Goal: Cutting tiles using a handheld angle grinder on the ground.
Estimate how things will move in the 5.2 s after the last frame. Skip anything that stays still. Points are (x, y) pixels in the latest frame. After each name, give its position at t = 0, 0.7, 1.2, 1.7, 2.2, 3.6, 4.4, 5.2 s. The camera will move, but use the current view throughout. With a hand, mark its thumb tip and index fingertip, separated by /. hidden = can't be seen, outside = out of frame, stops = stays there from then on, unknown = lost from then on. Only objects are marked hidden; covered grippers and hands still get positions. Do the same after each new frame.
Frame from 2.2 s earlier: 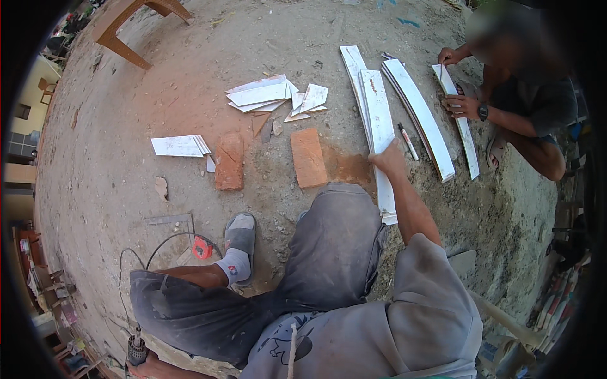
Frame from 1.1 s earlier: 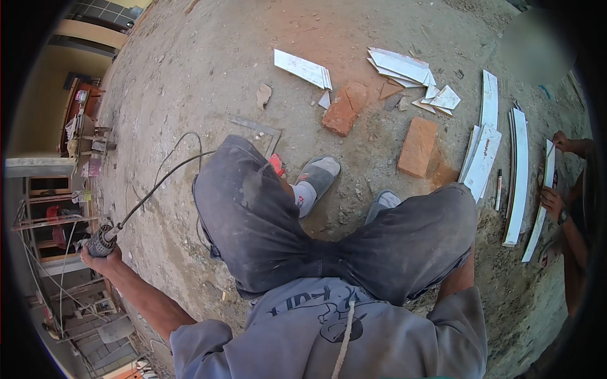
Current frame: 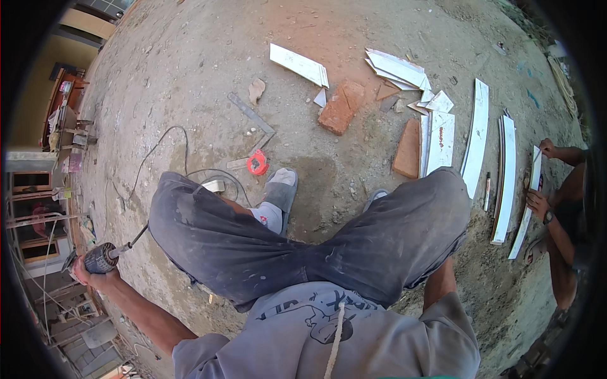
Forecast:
red and black angle grinder: (95, 261) (112, 208) (120, 216) (123, 201) (125, 204) (122, 198) (118, 193) (121, 187)
long white tile strip with brown mark: (440, 153) (307, 111) (285, 115) (273, 99) (273, 99) (273, 99) (281, 107) (270, 129)
stack of long white tile strips: (428, 152) (305, 117) (284, 123) (271, 109) stops
steel try square: (258, 119) (258, 119) (258, 119) (252, 115) (231, 88) (231, 80) stops
left hand: (81, 261)/(80, 261) (95, 211)/(96, 205) (105, 216)/(111, 206) (110, 200)/(125, 191) (114, 204)/(126, 196) (113, 199)/(127, 189) (108, 190)/(121, 179) (112, 186)/(125, 176)
right hand: (427, 191)/(430, 198) (317, 120)/(340, 122) (285, 120)/(305, 123) (267, 136)/(273, 128) (235, 102)/(241, 105) (225, 126)/(234, 107) (288, 153)/(310, 125) (282, 164)/(294, 142)

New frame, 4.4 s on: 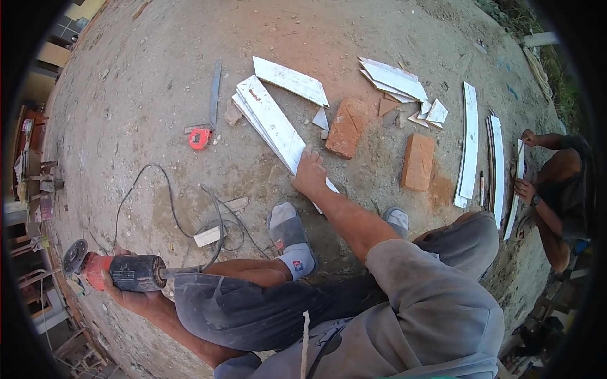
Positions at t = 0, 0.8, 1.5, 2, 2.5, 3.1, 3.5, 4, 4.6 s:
red and black angle grinder: (116, 271) (116, 262) (115, 255) (99, 263) (80, 228) (238, 180) (235, 102) (308, 112) (306, 150)
long white tile strip with brown mark: (280, 130) (270, 156) (380, 145) (375, 145) (386, 148) (396, 158) (404, 166) stops
left hand: (103, 272)/(113, 252) (105, 264)/(116, 247) (102, 257)/(106, 241) (87, 262)/(93, 244) (65, 232)/(79, 196) (267, 193)/(236, 118) (276, 302)/(289, 100) (377, 199)/(363, 125) (331, 231)/(306, 181)
right hand: (293, 179)/(313, 147) (289, 193)/(298, 167) (406, 170)/(404, 137) (402, 172)/(405, 144) (429, 163)/(440, 144) (352, 231)/(367, 139) (352, 266)/(349, 139) (415, 193)/(395, 119) (339, 181)/(301, 121)

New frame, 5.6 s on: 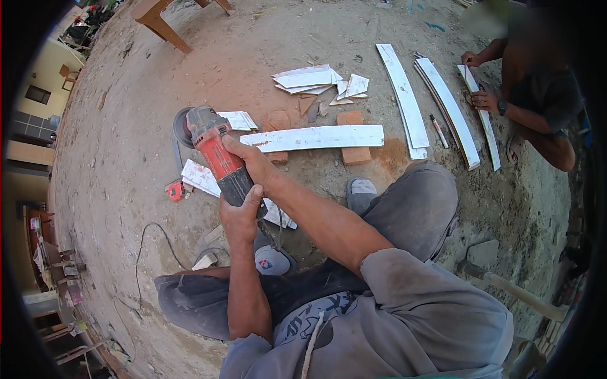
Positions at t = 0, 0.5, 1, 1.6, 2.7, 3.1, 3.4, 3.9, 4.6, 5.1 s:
red and black angle grinder: (220, 157) (203, 152) (221, 101) (318, 105) (327, 123) (311, 136) (298, 142) (297, 142) stops
long white tile strip with brown mark: (313, 137) (313, 137) (313, 137) (313, 137) (282, 129) (296, 123) (313, 121) stops
left hand: (255, 185)/(243, 182) (219, 196)/(242, 174) (215, 148)/(258, 142) (256, 162)/(249, 171) (295, 153)/(278, 126) (292, 158)/(257, 145) (287, 157)/(253, 147) (258, 148)/(253, 153) (261, 141)/(256, 145) (261, 140)/(255, 144)
right hand: (225, 136)/(213, 152) (214, 181)/(205, 178) (220, 142)/(215, 125) (314, 134)/(321, 121) (325, 144)/(331, 131) (317, 157)/(325, 143) (311, 165)/(317, 149) (310, 165)/(316, 151) (306, 163)/(314, 149) (305, 161)/(313, 148)

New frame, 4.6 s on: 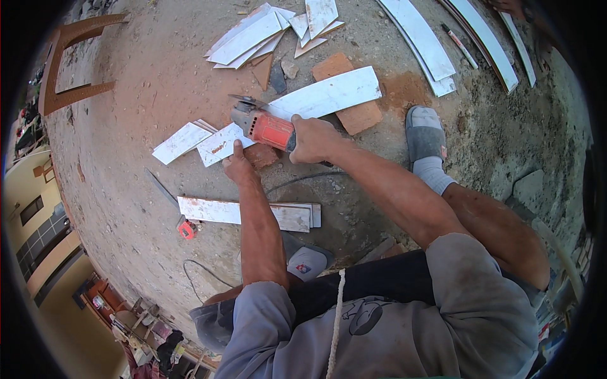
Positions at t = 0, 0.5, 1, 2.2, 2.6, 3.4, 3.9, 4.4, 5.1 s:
long white tile strip with brown mark: (292, 108) (283, 112) (280, 114) (282, 113) (276, 117) (280, 123) (278, 126) (277, 129) (283, 124)
left hand: (235, 141)/(233, 145) (234, 139)/(232, 144) (236, 138)/(234, 144) (236, 139)/(234, 141) (236, 139)/(226, 150) (259, 143)/(245, 126) stops

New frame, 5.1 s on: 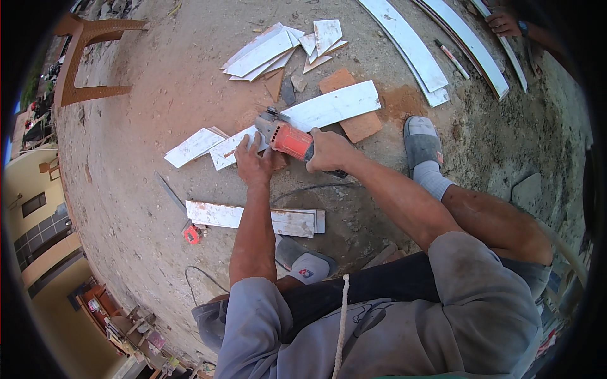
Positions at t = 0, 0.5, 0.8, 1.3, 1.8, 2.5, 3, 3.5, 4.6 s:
red and black angle grinder: (291, 140) (294, 142) (291, 141) (297, 145) (295, 143) (303, 147) (297, 144) (304, 147) (307, 149)
right hand: (313, 169)/(318, 141) (317, 171)/(322, 144) (314, 169)/(319, 142) (320, 172)/(325, 145) (319, 172)/(324, 145) (325, 175)/(330, 149) (321, 171)/(326, 146) (328, 174)/(332, 149) (330, 176)/(334, 150)

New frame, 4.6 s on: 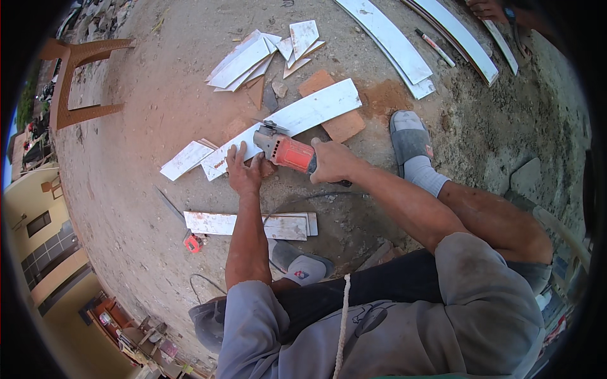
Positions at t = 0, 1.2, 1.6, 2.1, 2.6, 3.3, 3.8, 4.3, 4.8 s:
red and black angle grinder: (292, 153) (292, 153) (298, 155) (303, 158) (306, 160) (312, 161) (312, 161) (316, 162) (318, 163)
right hand: (317, 179)/(320, 152) (316, 177)/(320, 151) (323, 181)/(326, 154) (329, 182)/(330, 156) (331, 184)/(334, 158) (337, 186)/(337, 157) (337, 186)/(336, 152) (339, 188)/(339, 154) (342, 188)/(341, 160)

